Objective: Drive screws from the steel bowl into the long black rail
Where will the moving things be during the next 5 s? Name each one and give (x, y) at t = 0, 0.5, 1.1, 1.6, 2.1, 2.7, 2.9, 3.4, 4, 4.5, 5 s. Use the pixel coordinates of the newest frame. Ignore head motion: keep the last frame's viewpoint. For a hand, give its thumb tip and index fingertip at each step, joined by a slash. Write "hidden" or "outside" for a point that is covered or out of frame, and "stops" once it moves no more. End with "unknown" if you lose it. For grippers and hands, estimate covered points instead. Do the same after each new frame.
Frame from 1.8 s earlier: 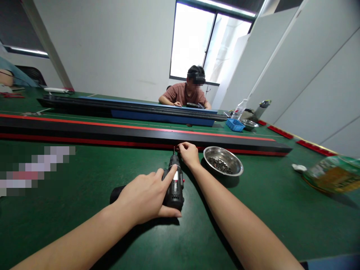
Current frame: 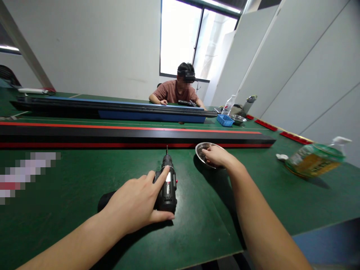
small dark screw: hidden hidden (203, 153) (206, 149) (206, 148) (203, 145) (191, 139) (169, 143) (169, 146) stops
left hand: (172, 212)/(170, 168) (171, 211)/(169, 168) (172, 212)/(169, 168) (171, 212)/(169, 168) (171, 213)/(169, 168) (170, 213)/(170, 168) (170, 221)/(171, 171) (170, 223)/(171, 173) stops
right hand: (202, 152)/(204, 160) (199, 149)/(203, 157) (203, 156)/(202, 151) (207, 151)/(204, 150) (207, 149)/(205, 149) (203, 146)/(202, 146) (191, 138)/(191, 143) (168, 142)/(170, 147) (168, 144)/(169, 150) (168, 144)/(169, 151) (170, 140)/(167, 147)

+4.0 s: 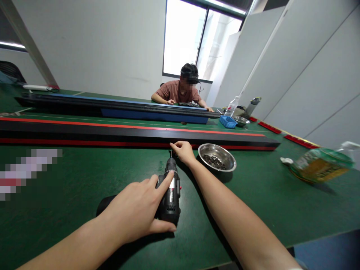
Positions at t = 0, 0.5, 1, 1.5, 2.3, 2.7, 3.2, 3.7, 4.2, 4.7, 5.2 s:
black cordless drill: (169, 196) (169, 196) (169, 195) (169, 188) (169, 187) (168, 190) stops
small dark screw: (171, 146) (171, 146) (171, 147) (171, 145) (171, 146) (179, 135) (214, 144) hidden hidden hidden hidden
left hand: (172, 225)/(174, 173) (172, 226)/(174, 173) (174, 225)/(174, 173) (175, 213)/(172, 168) (176, 211)/(172, 166) (173, 216)/(172, 168) stops
right hand: (170, 144)/(171, 150) (170, 144)/(171, 151) (172, 140)/(169, 147) (174, 141)/(171, 147) (173, 143)/(170, 147) (181, 132)/(178, 137) (215, 144)/(213, 151) (204, 157)/(208, 162) (208, 166)/(209, 163) (212, 153)/(210, 154) (213, 152)/(210, 154)

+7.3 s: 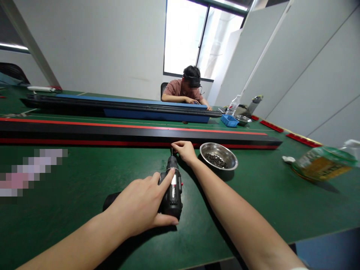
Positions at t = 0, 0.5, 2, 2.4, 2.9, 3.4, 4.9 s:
black cordless drill: (170, 193) (171, 193) (171, 193) (171, 191) (170, 184) (170, 183) (169, 188)
left hand: (175, 219)/(175, 170) (175, 218)/(175, 170) (176, 218)/(175, 170) (177, 216)/(175, 169) (177, 208)/(174, 165) (177, 208)/(174, 165) (175, 211)/(174, 167)
right hand: (171, 145)/(171, 145) (173, 143)/(172, 145) (174, 139)/(170, 144) (176, 139)/(172, 144) (176, 140)/(173, 144) (175, 141)/(172, 144) (213, 161)/(211, 160)

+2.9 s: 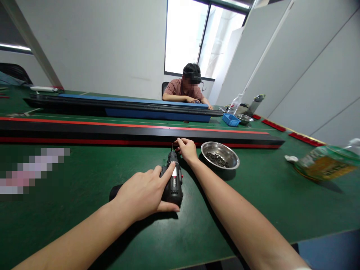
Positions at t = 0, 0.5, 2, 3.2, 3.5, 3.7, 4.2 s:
black cordless drill: (172, 183) (171, 182) (170, 187) (172, 192) stops
left hand: (178, 207)/(175, 164) (178, 206)/(175, 164) (177, 210)/(175, 166) (176, 218)/(176, 169) stops
right hand: (177, 139)/(174, 143) (176, 140)/(173, 144) (214, 161)/(212, 159) (173, 143)/(171, 145) (173, 144)/(170, 147) stops

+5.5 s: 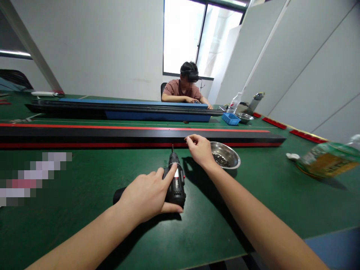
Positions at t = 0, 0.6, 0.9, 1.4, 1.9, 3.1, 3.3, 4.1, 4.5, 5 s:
small dark screw: hidden hidden hidden (213, 144) (173, 145) stops
left hand: (181, 208)/(178, 165) (179, 206)/(175, 165) (180, 206)/(176, 165) (178, 212)/(177, 167) (178, 214)/(176, 168) (181, 220)/(178, 168) (182, 220)/(178, 168) (179, 217)/(177, 168) stops
right hand: (188, 138)/(185, 141) (211, 155)/(212, 158) (212, 161)/(212, 161) (213, 144)/(210, 149) (175, 144)/(173, 149) (174, 145)/(172, 148) (174, 145)/(172, 149) (174, 145)/(171, 149) (174, 145)/(171, 148) (176, 148)/(170, 147)

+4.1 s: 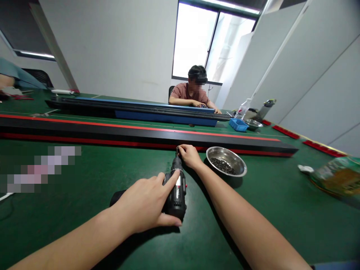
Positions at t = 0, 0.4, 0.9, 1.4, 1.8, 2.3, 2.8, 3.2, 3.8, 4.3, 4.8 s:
small dark screw: (177, 149) (177, 149) (177, 149) (177, 148) (181, 147) (207, 140) hidden hidden hidden hidden hidden
small dark screw: hidden hidden hidden hidden hidden hidden hidden hidden (217, 156) (223, 154) (191, 144)
left hand: (179, 222)/(180, 171) (179, 222)/(180, 172) (179, 222)/(180, 172) (179, 222)/(179, 172) (182, 212)/(180, 168) (182, 211)/(181, 167) (179, 213)/(179, 168) (179, 216)/(179, 170) (178, 219)/(180, 172) (177, 219)/(179, 172) (177, 228)/(181, 175)
right hand: (179, 148)/(175, 151) (178, 148)/(175, 150) (180, 151)/(175, 149) (182, 150)/(176, 146) (184, 147)/(181, 149) (208, 140)/(206, 146) (217, 157)/(216, 159) (215, 163)/(215, 164) (218, 158)/(217, 159) (224, 154)/(224, 155) (193, 143)/(191, 146)

